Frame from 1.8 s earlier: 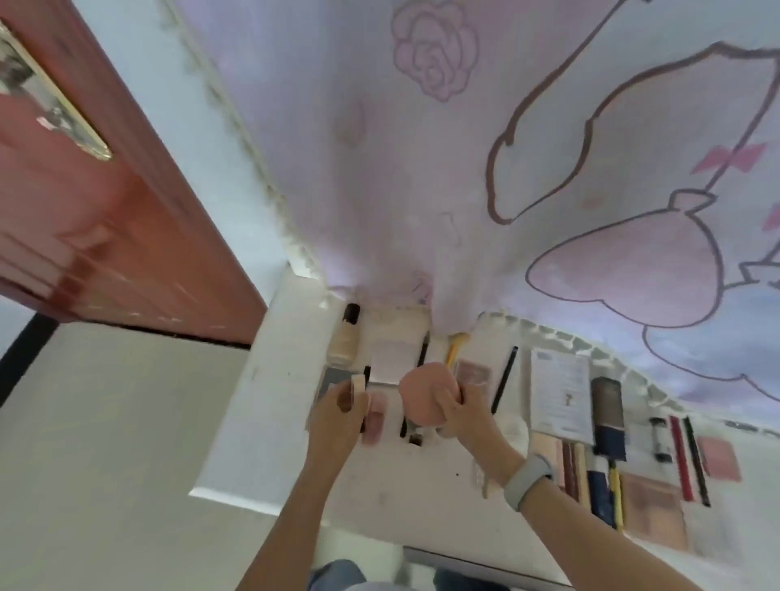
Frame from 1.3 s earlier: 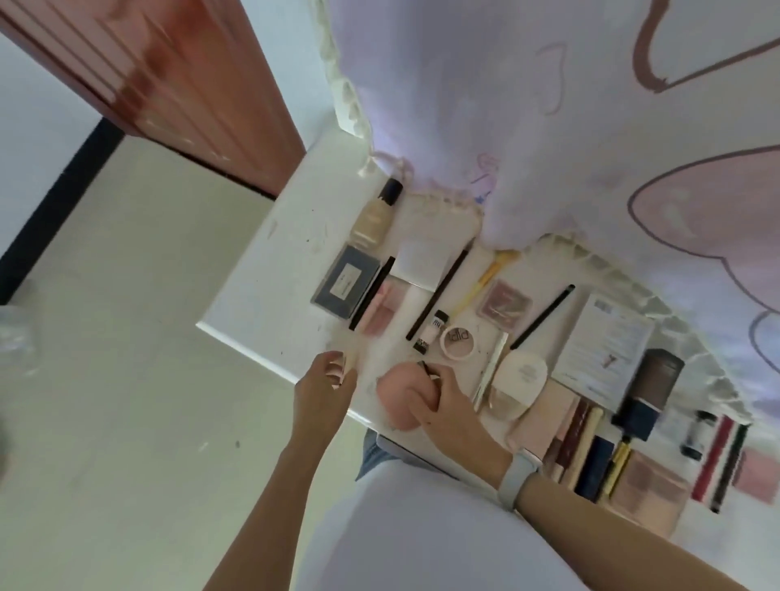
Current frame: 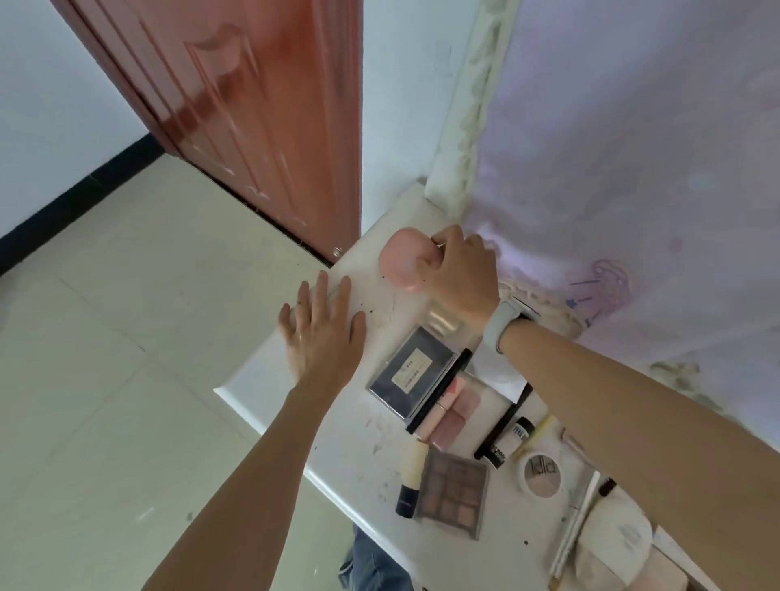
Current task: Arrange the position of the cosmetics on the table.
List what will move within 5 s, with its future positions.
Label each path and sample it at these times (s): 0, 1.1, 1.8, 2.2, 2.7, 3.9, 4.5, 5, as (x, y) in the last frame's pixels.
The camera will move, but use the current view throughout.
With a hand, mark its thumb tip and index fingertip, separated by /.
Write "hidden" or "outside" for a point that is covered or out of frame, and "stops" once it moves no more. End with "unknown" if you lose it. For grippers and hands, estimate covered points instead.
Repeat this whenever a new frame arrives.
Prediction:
pink rounded cushion compact: (407, 258) outside hidden hidden outside (479, 449) (431, 270) (436, 274)
left hand: (354, 313)/(341, 286) (403, 450)/(396, 369) outside outside outside (421, 328)/(450, 333) (430, 268)/(393, 213) (414, 255)/(391, 217)
right hand: (422, 258)/(436, 245) (480, 454)/(471, 415) outside outside outside/(514, 560) (499, 298)/(518, 341) (464, 212)/(470, 227) (497, 260)/(462, 238)

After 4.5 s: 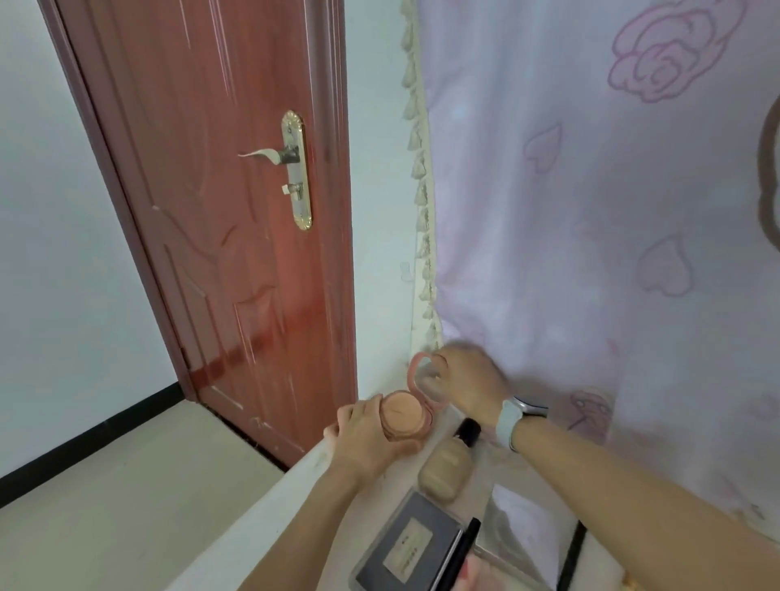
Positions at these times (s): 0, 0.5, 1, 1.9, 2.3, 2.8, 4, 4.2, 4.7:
pink rounded cushion compact: (411, 405) (417, 411) (454, 434) stops
beige foundation bottle: (446, 468) (446, 468) (447, 445) (467, 493) (466, 484) (463, 480) (446, 491) (458, 487) (446, 487)
black foundation cap with wand: (468, 431) (468, 431) (480, 417) (521, 456) (532, 438) (536, 439) (556, 418) (547, 433) (544, 417)
left hand: (421, 435)/(383, 389) (403, 419)/(379, 387) (468, 471)/(455, 432) (487, 524)/(486, 511) (489, 516)/(486, 498) (485, 509)/(478, 479) (464, 512)/(464, 498) (480, 516)/(476, 495) (467, 517)/(461, 504)
right hand: (441, 373)/(447, 380) (487, 421)/(448, 404) (480, 419)/(479, 415) (528, 424)/(509, 444) (539, 415)/(512, 419) (520, 393)/(528, 421) (571, 416)/(553, 426) (555, 423)/(530, 425) (564, 410)/(528, 406)

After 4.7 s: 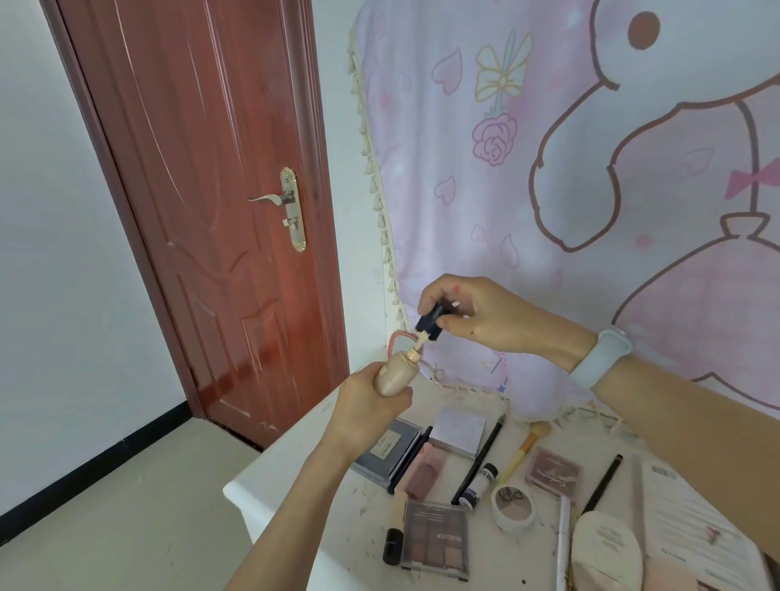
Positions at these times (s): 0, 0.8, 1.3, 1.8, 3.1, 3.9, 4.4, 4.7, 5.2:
beige foundation bottle: (396, 373) (398, 380) (404, 378) (365, 379) (415, 378) (419, 371) stops
black foundation cap with wand: (433, 320) (447, 327) (455, 334) (483, 328) (442, 390) (441, 384) stops
dark rectangular powder compact: (390, 450) (390, 450) (390, 450) (390, 450) (390, 450) (390, 450) (385, 440) (379, 440) (361, 407)
left hand: (409, 389)/(405, 382) (402, 393)/(400, 373) (400, 393)/(398, 373) (384, 384)/(374, 400) (423, 388)/(411, 386) (401, 414)/(384, 401) (393, 460)/(370, 429) (369, 452)/(360, 418) (341, 390)/(329, 375)
right hand: (441, 316)/(421, 313) (432, 292)/(447, 318) (447, 300)/(470, 328) (477, 303)/(481, 331) (437, 394)/(438, 389) (457, 385)/(455, 371) (423, 406)/(412, 401) (399, 411)/(385, 388) (375, 406)/(374, 394)

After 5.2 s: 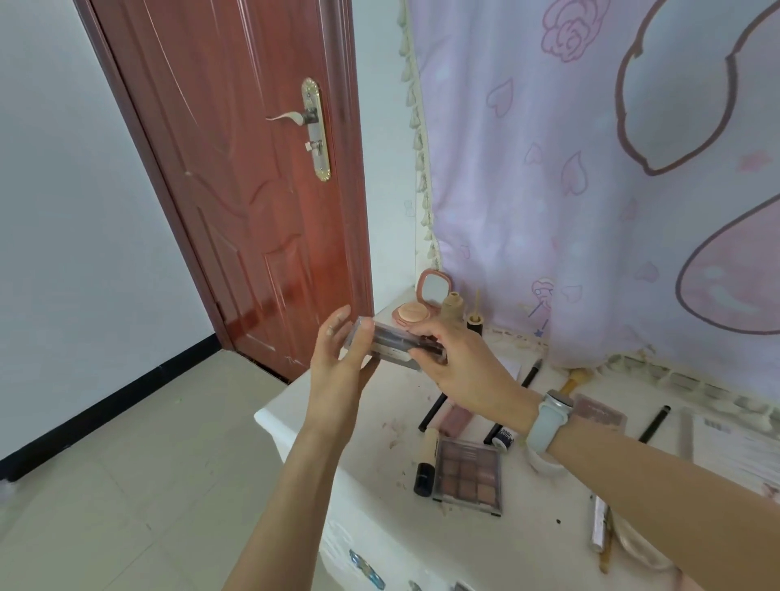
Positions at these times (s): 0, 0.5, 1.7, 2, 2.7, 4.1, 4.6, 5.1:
dark rectangular powder compact: (395, 344) (396, 370) (384, 376) (385, 361) (376, 347) stops
black makeup pencil: (434, 409) (434, 409) (434, 409) (434, 409) (434, 409) (416, 395) (412, 397) (394, 387)
left hand: (375, 325)/(360, 310) (382, 350)/(369, 335) (348, 344)/(366, 353) (365, 362)/(354, 352) (365, 369)/(345, 334) (406, 404)/(410, 397) (415, 395)/(418, 392) (379, 405)/(390, 374)
right hand: (410, 344)/(409, 331) (397, 369)/(395, 376) (410, 351)/(419, 353) (417, 348)/(421, 351) (412, 341)/(412, 343) (433, 379)/(427, 375) (428, 378)/(432, 382) (484, 357)/(475, 352)

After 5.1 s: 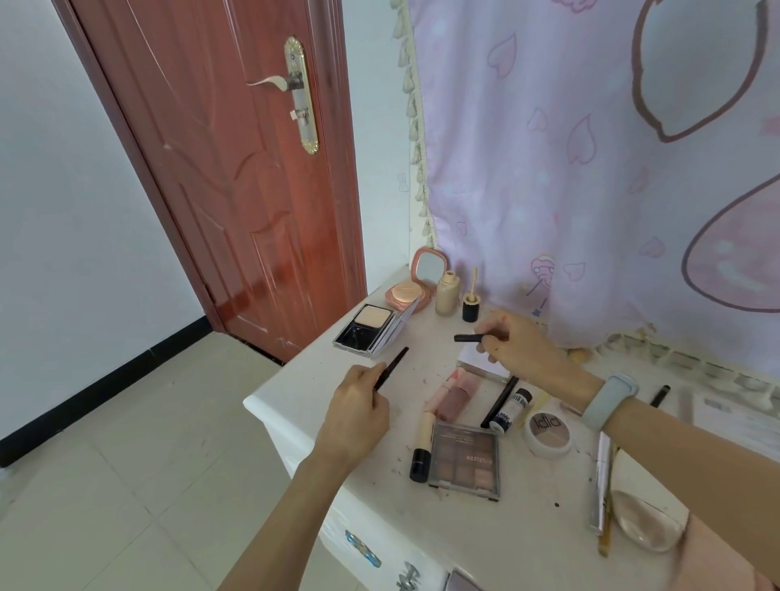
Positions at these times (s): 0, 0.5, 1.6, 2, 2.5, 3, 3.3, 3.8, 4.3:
black makeup pencil: (389, 370) (412, 356) (410, 357) (423, 341) stops
black pencil cap: (469, 338) (439, 357) (417, 359) stops
silver square compact: (480, 361) (480, 361) (483, 352) (485, 331) (417, 383) (391, 386) (388, 392) (363, 397) (348, 381)
left hand: (373, 389)/(384, 357) (406, 364)/(403, 355) (387, 387)/(393, 365) (405, 363)/(407, 346) (384, 350)/(398, 352) (387, 347)/(403, 351) (376, 354)/(398, 361) (359, 358)/(386, 371) (345, 353)/(369, 363)
right hand: (481, 337)/(472, 333) (430, 353)/(440, 352) (479, 373)/(479, 352) (468, 357)/(470, 301) (447, 381)/(417, 359) (414, 375)/(393, 353) (402, 383)/(385, 364) (383, 391)/(364, 378) (367, 382)/(357, 358)

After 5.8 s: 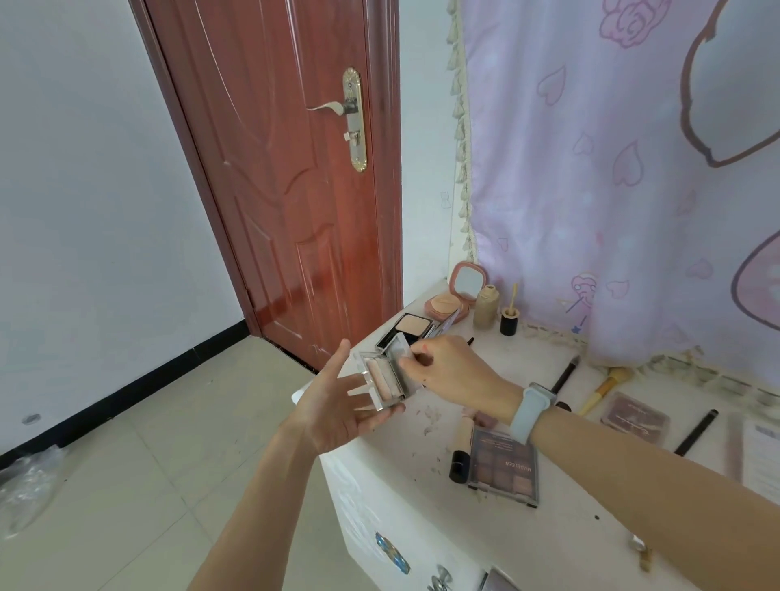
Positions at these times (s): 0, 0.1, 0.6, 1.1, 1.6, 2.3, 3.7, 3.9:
beige concealer tube with black cap: (462, 450) (462, 450) (462, 450) (462, 450) (462, 450) (461, 457) (488, 411) (498, 416)
silver square compact: (386, 377) (384, 373) (369, 379) (374, 380) (370, 373) stops
left hand: (360, 342)/(395, 378) (375, 357)/(386, 374) (354, 362)/(339, 353) (368, 395)/(376, 382) (361, 394)/(368, 382) (406, 443)/(409, 427) (474, 411)/(472, 409) (465, 409)/(473, 419)
right hand: (404, 356)/(429, 377) (404, 356)/(421, 376) (398, 368)/(399, 368) (402, 368)/(408, 368) (390, 365)/(395, 367) (448, 472)/(428, 440) (504, 382)/(494, 401) (506, 409)/(502, 402)

